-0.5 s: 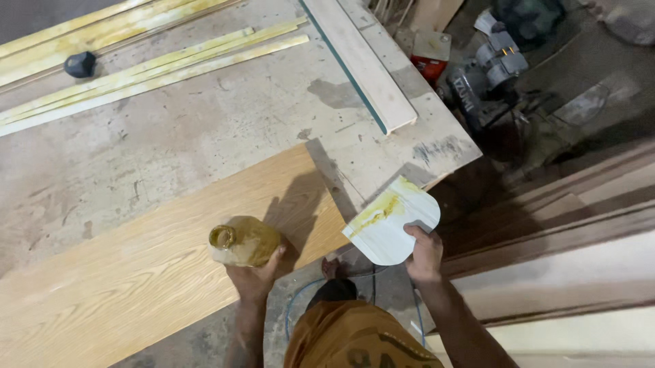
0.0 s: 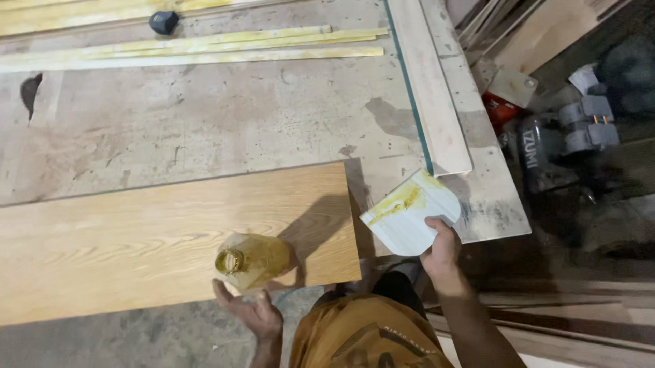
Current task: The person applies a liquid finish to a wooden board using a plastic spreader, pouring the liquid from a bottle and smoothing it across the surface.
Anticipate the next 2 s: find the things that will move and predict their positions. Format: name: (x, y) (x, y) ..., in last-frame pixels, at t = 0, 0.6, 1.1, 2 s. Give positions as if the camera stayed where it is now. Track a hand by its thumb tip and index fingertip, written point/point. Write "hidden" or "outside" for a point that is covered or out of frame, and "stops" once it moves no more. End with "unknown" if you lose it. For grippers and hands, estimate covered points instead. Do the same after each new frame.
white plastic spreader: (411, 214) (451, 180) (451, 202) (358, 186)
long wood-grain board: (164, 245) (169, 238) (163, 239) (143, 272)
left hand: (261, 295)/(216, 286) (314, 271)/(305, 291) (318, 273)/(314, 272) (320, 289)/(306, 308)
right hand: (427, 221)/(429, 217) (464, 179)/(468, 175) (464, 199)/(467, 193) (384, 211)/(381, 194)

